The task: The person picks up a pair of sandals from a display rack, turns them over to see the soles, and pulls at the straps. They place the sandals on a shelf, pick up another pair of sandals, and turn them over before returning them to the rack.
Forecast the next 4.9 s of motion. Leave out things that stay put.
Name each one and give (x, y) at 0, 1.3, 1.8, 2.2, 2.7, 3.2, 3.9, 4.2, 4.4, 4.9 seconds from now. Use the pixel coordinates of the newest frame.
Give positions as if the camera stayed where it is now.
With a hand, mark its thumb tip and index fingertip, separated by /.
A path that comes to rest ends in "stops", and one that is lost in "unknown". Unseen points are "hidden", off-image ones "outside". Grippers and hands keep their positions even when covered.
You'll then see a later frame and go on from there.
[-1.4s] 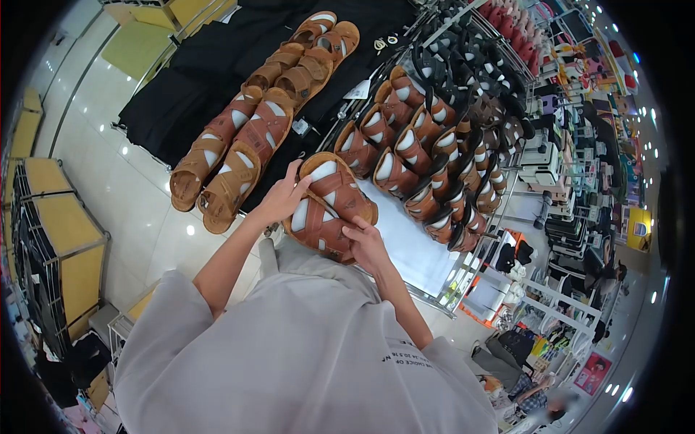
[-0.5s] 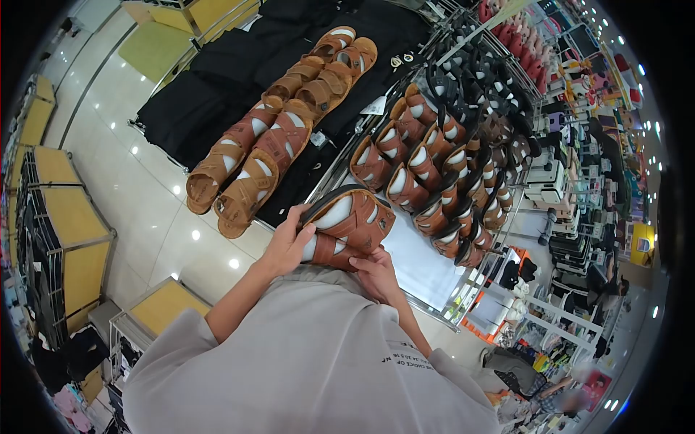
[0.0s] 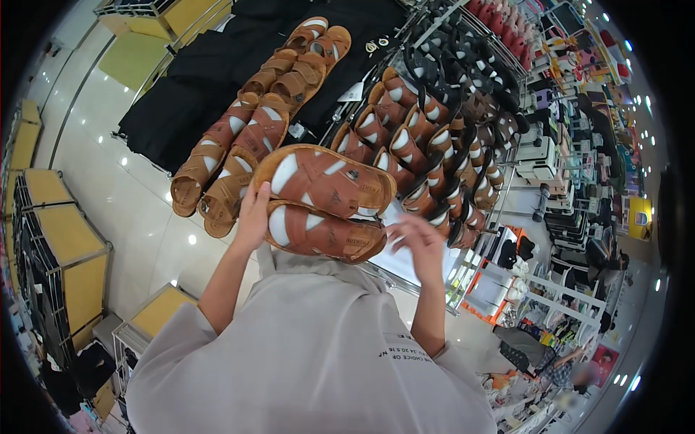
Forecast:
reddish-brown sandal pair with black soles: (324, 204) (325, 261) (334, 267) (345, 274) (357, 298) (356, 294) (315, 221) (302, 220) (282, 216) (203, 180)
left hand: (265, 183)/(272, 173) (196, 211)/(273, 210) (252, 229)/(290, 232) (261, 249)/(307, 228) (232, 334)/(292, 295) (228, 322)/(296, 276) (253, 202)/(262, 194) (245, 213)/(247, 200) (223, 213)/(227, 203) (169, 208)/(174, 200)
right hand: (401, 232)/(397, 217) (376, 275)/(388, 239) (386, 282)/(378, 255) (388, 271)/(396, 236) (433, 291)/(430, 272) (424, 279)/(426, 262) (363, 209)/(356, 214) (344, 203)/(337, 211) (340, 192)/(330, 193) (335, 204)/(324, 205)

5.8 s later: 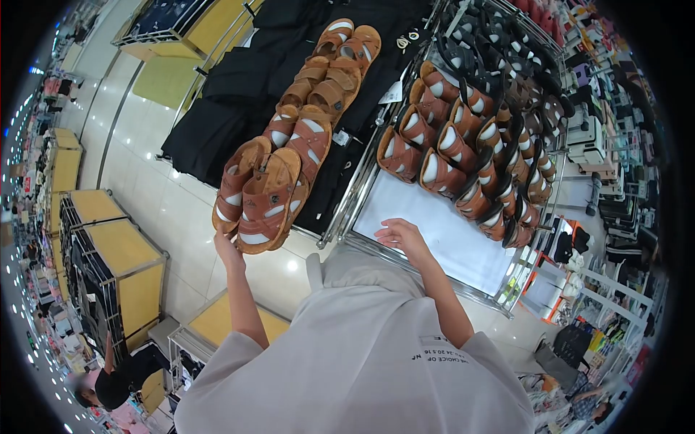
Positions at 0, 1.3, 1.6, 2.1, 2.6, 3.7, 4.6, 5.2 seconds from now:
reddish-brown sandal pair with black soles: (257, 195) (274, 199) stops
reddish-brown sandal pair with heel straps: (522, 227) (520, 225) (537, 236) (562, 286) (549, 301) (551, 319) (548, 316) (542, 313)
left hand: (219, 226)/(223, 224) (460, 269)/(450, 249) (478, 267)/(471, 251) (544, 231)/(537, 228) (520, 266)/(510, 252) (515, 286)/(512, 269) (513, 286)/(511, 269) (518, 288)/(515, 274)
right hand: (391, 223)/(383, 224) (528, 222)/(531, 215) (541, 233)/(545, 225) (548, 292)/(547, 288) (525, 309)/(525, 306) (539, 315)/(544, 301) (537, 311)/(536, 306) (528, 304)/(526, 290)

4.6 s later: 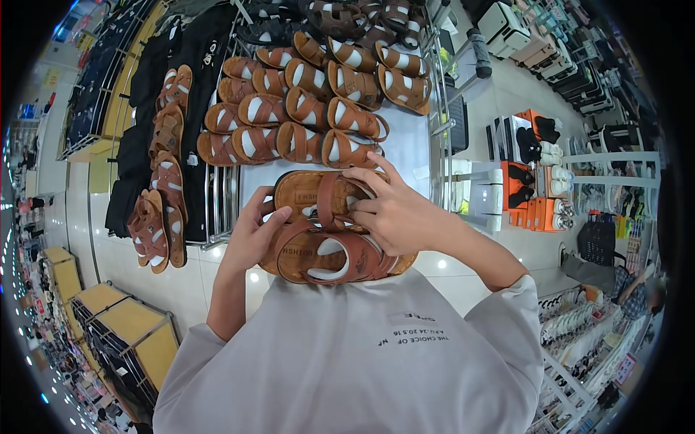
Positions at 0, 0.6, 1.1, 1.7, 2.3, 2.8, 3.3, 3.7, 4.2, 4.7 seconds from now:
left hand: (287, 209)/(287, 192) (291, 209)/(288, 195) (295, 213)/(286, 196) (296, 216)/(289, 198) (296, 219)/(289, 200) (298, 218)/(290, 200) (301, 211)/(291, 196) (312, 210)/(300, 198) (309, 205)/(297, 200) (313, 203)/(299, 200)
right hand: (376, 227)/(370, 220) (380, 223)/(365, 206) (374, 206)/(362, 197) (367, 212)/(354, 207) (391, 227)/(386, 221) (384, 230)/(361, 213) (368, 239)/(379, 222) (354, 238)/(368, 220) (356, 228)/(364, 208) (361, 217)/(354, 189)

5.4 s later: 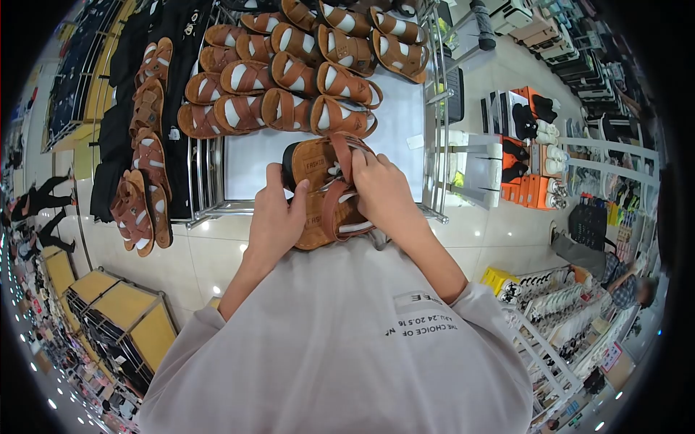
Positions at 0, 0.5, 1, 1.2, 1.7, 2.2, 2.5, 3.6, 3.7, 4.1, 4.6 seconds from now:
reddish-brown sandal pair with heel straps: (330, 191) (343, 194) (339, 184) (343, 182) (337, 192) (325, 208) (326, 208) (338, 294) (333, 299) (320, 304) (340, 266)
left hand: (304, 184)/(288, 175) (309, 184)/(292, 177) (278, 180)/(274, 167) (274, 177)/(274, 163) (263, 183)/(263, 163) (243, 199)/(241, 175) (247, 203)/(243, 175) (238, 319)/(285, 282) (232, 323)/(280, 291) (233, 331)/(283, 299) (271, 251)/(295, 219)
right hand: (367, 189)/(362, 168) (366, 249)/(361, 241) (417, 174)/(421, 155) (414, 169)/(402, 148) (421, 170)/(383, 172) (400, 202)/(384, 190) (414, 188)/(404, 167) (465, 252)/(427, 226) (472, 259)/(438, 236) (473, 285)/(474, 271) (461, 195)/(422, 193)

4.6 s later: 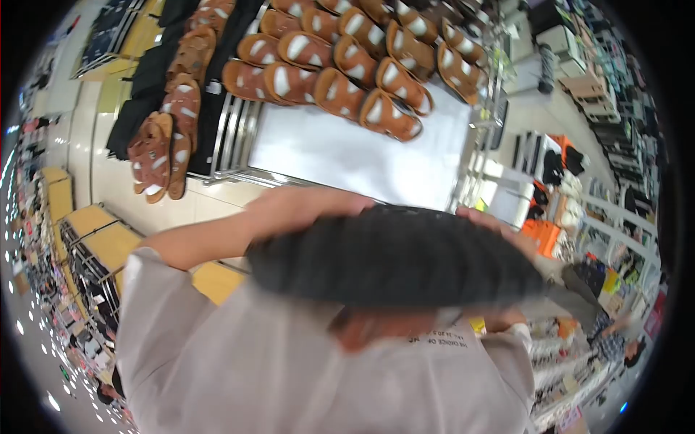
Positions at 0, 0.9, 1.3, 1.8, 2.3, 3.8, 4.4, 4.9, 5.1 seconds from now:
reddish-brown sandal pair with heel straps: (393, 266) (161, 128) (161, 105) (163, 105) (161, 107) (156, 103) stops
tan-brown sandal pair with heel straps: (396, 101) (396, 101) (396, 101) (396, 101) (396, 101) (400, 100) (416, 132) (391, 175) (387, 180)
left hand: (321, 233)/(352, 206) (129, 154)/(131, 149) (130, 125)/(137, 122) (135, 123)/(142, 119) (135, 125)/(141, 119) (258, 174)/(252, 159) (288, 173)/(283, 154) (359, 103)/(367, 104) (348, 119)/(360, 121)
right hand: (505, 225)/(469, 213) (288, 148)/(281, 153) (261, 153)/(259, 156) (217, 149)/(218, 148) (179, 160)/(184, 158) (416, 97)/(419, 94) (435, 136)/(435, 135) (400, 204)/(401, 193) (383, 210)/(389, 200)

